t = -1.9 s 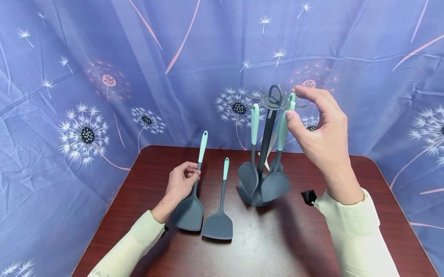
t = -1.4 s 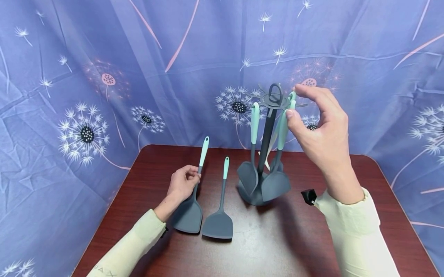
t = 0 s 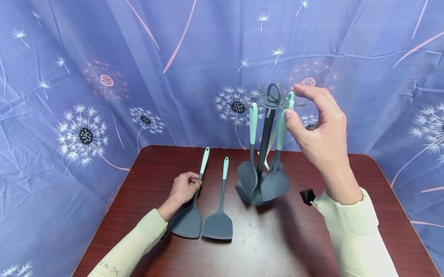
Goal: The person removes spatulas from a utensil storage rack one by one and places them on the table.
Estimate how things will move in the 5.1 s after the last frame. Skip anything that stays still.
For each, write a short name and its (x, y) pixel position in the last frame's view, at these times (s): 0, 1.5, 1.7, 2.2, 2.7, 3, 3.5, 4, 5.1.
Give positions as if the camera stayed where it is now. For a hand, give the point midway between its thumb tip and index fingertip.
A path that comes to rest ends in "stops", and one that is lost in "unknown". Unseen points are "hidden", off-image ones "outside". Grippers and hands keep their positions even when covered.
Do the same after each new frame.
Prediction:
left hand: (203, 180) (202, 185) (202, 185) (202, 186) (200, 180) (202, 176) (207, 167) (217, 161) (240, 161)

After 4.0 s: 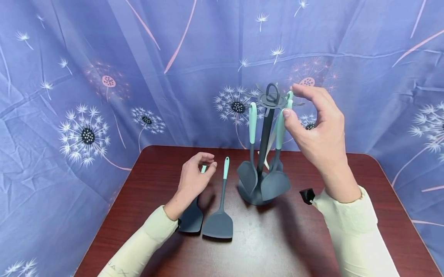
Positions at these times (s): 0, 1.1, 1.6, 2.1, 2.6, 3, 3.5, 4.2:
left hand: (217, 160) (240, 160) (251, 157) (257, 154) stops

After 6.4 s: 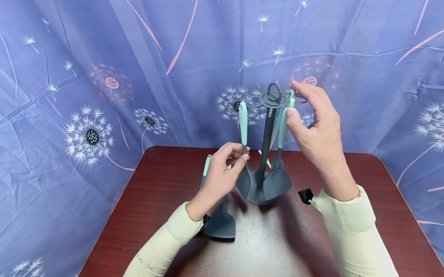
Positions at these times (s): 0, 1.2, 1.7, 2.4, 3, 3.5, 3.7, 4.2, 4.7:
gray spatula with mint handle: (244, 151) (228, 151) (219, 152) (204, 152) (191, 152) (182, 151) (180, 153) (176, 158) (174, 163)
left hand: (252, 154) (235, 153) (225, 152) (211, 152) (196, 152) (187, 151) (185, 152) (180, 155) (178, 158)

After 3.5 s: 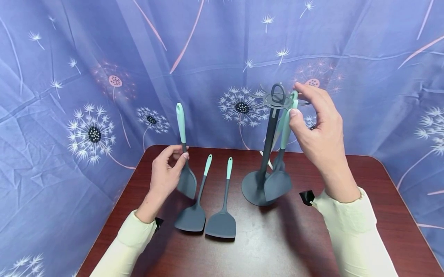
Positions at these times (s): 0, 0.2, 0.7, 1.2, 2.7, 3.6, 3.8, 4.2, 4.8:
gray spatula with mint handle: (185, 151) (182, 152) (175, 156) (172, 162) (173, 185) (174, 188) stops
left hand: (189, 151) (187, 151) (182, 154) (179, 157) (180, 176) (180, 179) (180, 181) stops

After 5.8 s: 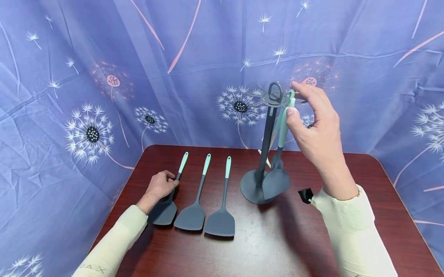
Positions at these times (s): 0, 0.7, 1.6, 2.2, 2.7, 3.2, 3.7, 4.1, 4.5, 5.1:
gray spatula with mint handle: (174, 189) (169, 213) stops
left hand: (178, 180) (183, 164) (202, 147) (212, 138) (219, 127) (224, 119) (234, 109) (241, 102) (245, 94) (250, 83)

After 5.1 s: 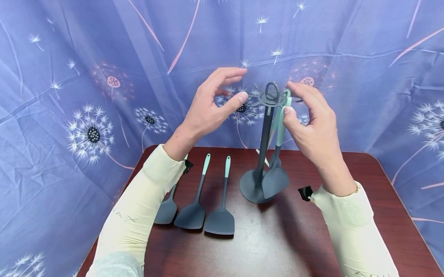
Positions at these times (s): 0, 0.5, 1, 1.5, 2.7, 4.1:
left hand: (247, 83) (257, 87) (262, 91) stops

